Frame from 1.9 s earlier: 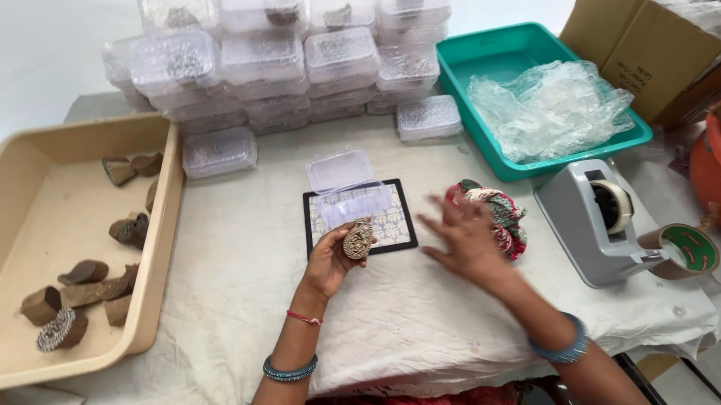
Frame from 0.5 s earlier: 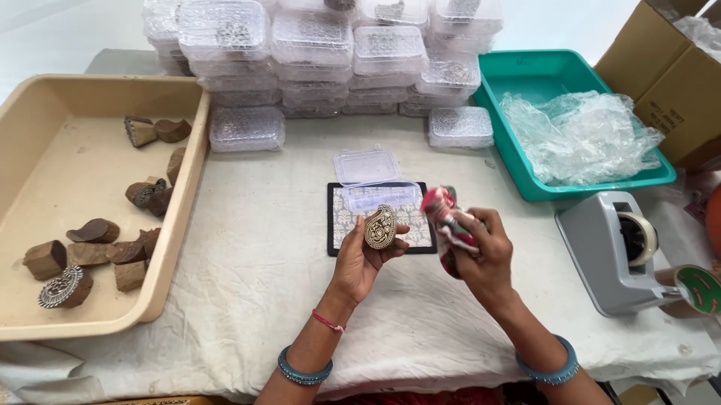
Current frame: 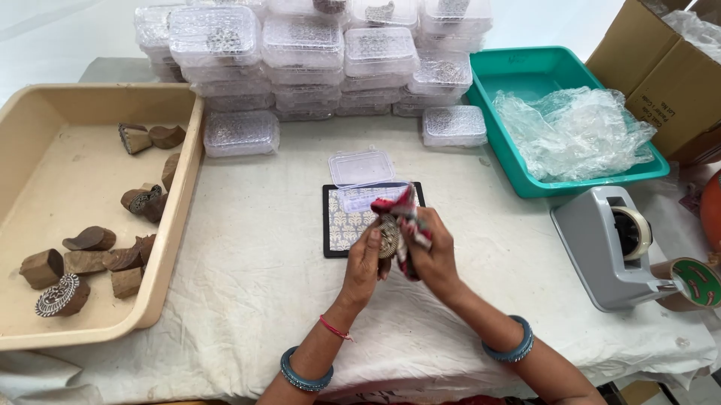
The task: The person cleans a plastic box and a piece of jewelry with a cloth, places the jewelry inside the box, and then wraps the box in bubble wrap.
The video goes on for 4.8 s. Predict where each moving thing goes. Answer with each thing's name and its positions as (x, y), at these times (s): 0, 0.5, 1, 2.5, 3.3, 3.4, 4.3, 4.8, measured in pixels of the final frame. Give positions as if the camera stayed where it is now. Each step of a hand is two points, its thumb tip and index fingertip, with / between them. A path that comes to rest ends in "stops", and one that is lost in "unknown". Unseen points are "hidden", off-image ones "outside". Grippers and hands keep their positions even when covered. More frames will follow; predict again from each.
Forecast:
carved paisley wooden block: (385, 241) (387, 240) (394, 224) (394, 223) (382, 233) (381, 232) (384, 206) (411, 205)
red, green and white cloth: (406, 225) (405, 230) (430, 237) (416, 245) (409, 234) (406, 234) (423, 213) (429, 215)
left hand: (374, 232)/(393, 221) (382, 233)/(399, 219) (396, 239)/(383, 206) (393, 244)/(385, 213) (396, 246)/(382, 218) (394, 242)/(378, 217) (400, 221)/(377, 195) (416, 223)/(399, 193)
right hand: (404, 230)/(401, 218) (397, 254)/(409, 214) (418, 245)/(424, 222) (412, 256)/(407, 232) (414, 249)/(411, 218) (406, 255)/(405, 223) (432, 229)/(428, 198) (428, 215)/(429, 198)

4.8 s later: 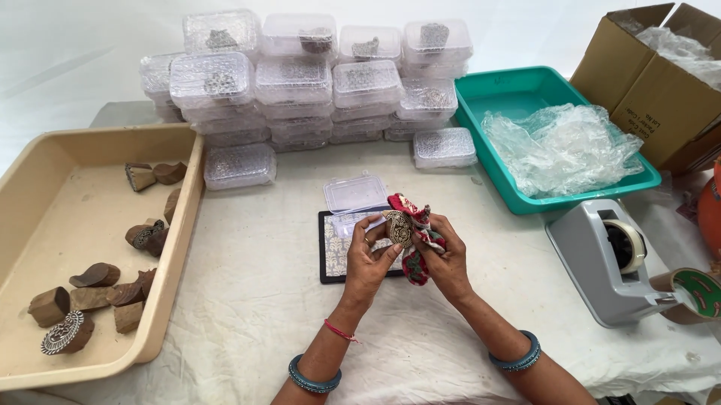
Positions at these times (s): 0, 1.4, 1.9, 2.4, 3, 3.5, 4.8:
carved paisley wooden block: (397, 228) (389, 234) (399, 238) (411, 225) (371, 235) stops
red, green and white cloth: (418, 236) (487, 223) stops
clear plastic box with hinged lid: (362, 216) (362, 216) (362, 216) (361, 222) (346, 235) (354, 231) (364, 240)
left hand: (402, 246)/(385, 217) (395, 249)/(376, 211) (394, 251)/(383, 215) (358, 244)/(351, 240) (356, 263)/(342, 242) (352, 266)/(341, 262) (351, 246)/(348, 229)
right hand: (414, 237)/(414, 220) (433, 238)/(446, 205) (399, 261)/(401, 226) (413, 243)/(418, 218) (380, 250)/(375, 227) (375, 251)/(365, 228) (390, 251)/(389, 240)

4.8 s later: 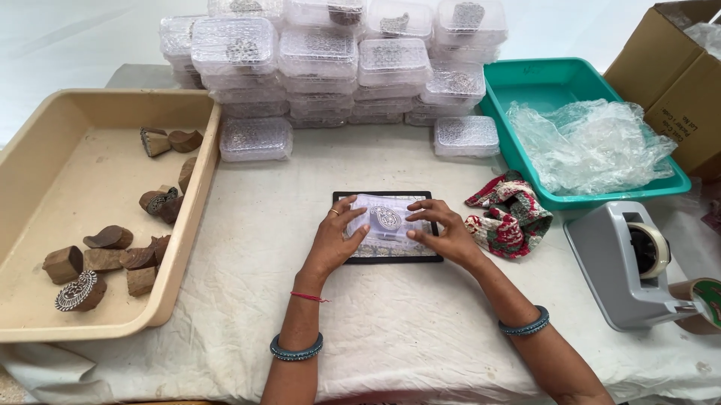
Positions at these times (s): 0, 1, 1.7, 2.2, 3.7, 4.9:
crumpled bunch of bubble wrap: (589, 146) (589, 146) (589, 146) (589, 146) (597, 138) (610, 141)
left hand: (369, 225)/(367, 208) (376, 256)/(362, 195) (379, 248)/(358, 191) (376, 251)/(359, 190) (377, 228)/(357, 192) (381, 230)/(360, 196)
right hand: (409, 233)/(408, 222) (399, 254)/(406, 201) (405, 242)/(405, 188) (402, 239)/(404, 193) (619, 113)/(634, 106) (552, 130)/(553, 116)

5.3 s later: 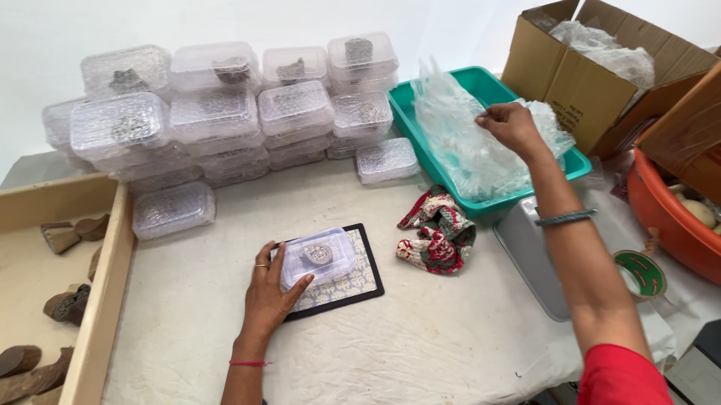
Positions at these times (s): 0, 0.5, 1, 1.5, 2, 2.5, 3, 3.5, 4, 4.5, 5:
bubble wrap sheet: (456, 129) (437, 155) (402, 166) (390, 184) (377, 196) (341, 192) (261, 246) (238, 323) (256, 308) (291, 286) (312, 285)
crumpled bunch of bubble wrap: (507, 152) (535, 141) (535, 141) (494, 146) (502, 151) (484, 142) (482, 133) (485, 135) (473, 150) stops
left hand: (316, 279)/(288, 247) (430, 171)/(381, 129) (404, 186)/(399, 175) (357, 205)/(364, 204) (342, 197)/(350, 184) (288, 194)/(299, 171) (180, 257)/(199, 228) (152, 328)/(167, 301) (187, 324)/(198, 291) (196, 305)/(203, 266) (241, 288)/(228, 263)
right hand: (479, 122)/(482, 120) (481, 139)/(474, 134) (444, 175)/(439, 167) (492, 117)/(489, 125) (471, 157)/(477, 127) (476, 149)/(477, 156) (469, 149)/(468, 127) (467, 177)/(465, 157) (311, 266)/(309, 223) (303, 244)/(292, 252) (323, 248)/(304, 202)

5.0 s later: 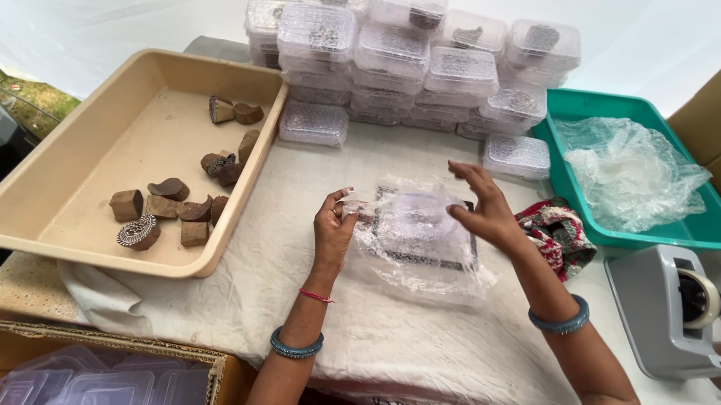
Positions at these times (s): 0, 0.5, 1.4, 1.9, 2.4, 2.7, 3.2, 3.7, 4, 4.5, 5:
bubble wrap sheet: (417, 239) (410, 246) (362, 239) (378, 218) (375, 214) (379, 216) (389, 222) (394, 230) (419, 229) (411, 231) (436, 228)
left hand: (356, 215)/(352, 190) (351, 210)/(343, 188) (283, 204)/(300, 197) (326, 207)/(298, 188) (427, 250)/(421, 246) (412, 264)/(411, 265) (426, 293)/(441, 269) (365, 258)/(374, 249) (365, 241)/(369, 227) (387, 284)/(385, 240) (355, 237)/(356, 229)
right hand: (450, 207)/(449, 160) (386, 194)/(388, 194) (423, 253)/(436, 239) (462, 207)/(457, 203) (454, 198)/(447, 197) (455, 187)/(450, 186) (445, 239)/(459, 204) (455, 250)/(451, 241) (486, 229)/(482, 220) (447, 294)/(446, 250) (532, 229)/(520, 205)

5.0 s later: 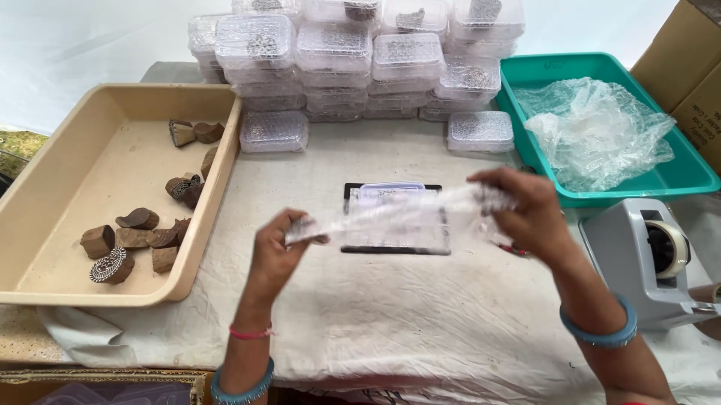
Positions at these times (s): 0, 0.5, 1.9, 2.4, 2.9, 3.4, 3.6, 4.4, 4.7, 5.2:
bubble wrap sheet: (397, 216) (394, 209) (393, 208) (396, 215) (396, 208) stops
left hand: (321, 236)/(321, 228) (324, 173)/(318, 168) (383, 245)/(370, 177) (385, 213)/(367, 172) (337, 175)/(339, 192) (379, 232)/(380, 207) (379, 242)/(379, 211) (378, 237)/(380, 230) (382, 238)/(387, 230) (372, 234)/(390, 216)
right hand: (488, 203)/(472, 181) (429, 160)/(443, 142) (405, 239)/(410, 176) (414, 215)/(424, 175) (442, 168)/(443, 183) (405, 250)/(404, 216) (410, 239)/(409, 230) (408, 221)/(408, 214) (393, 241)/(399, 228) (400, 234)/(402, 232)

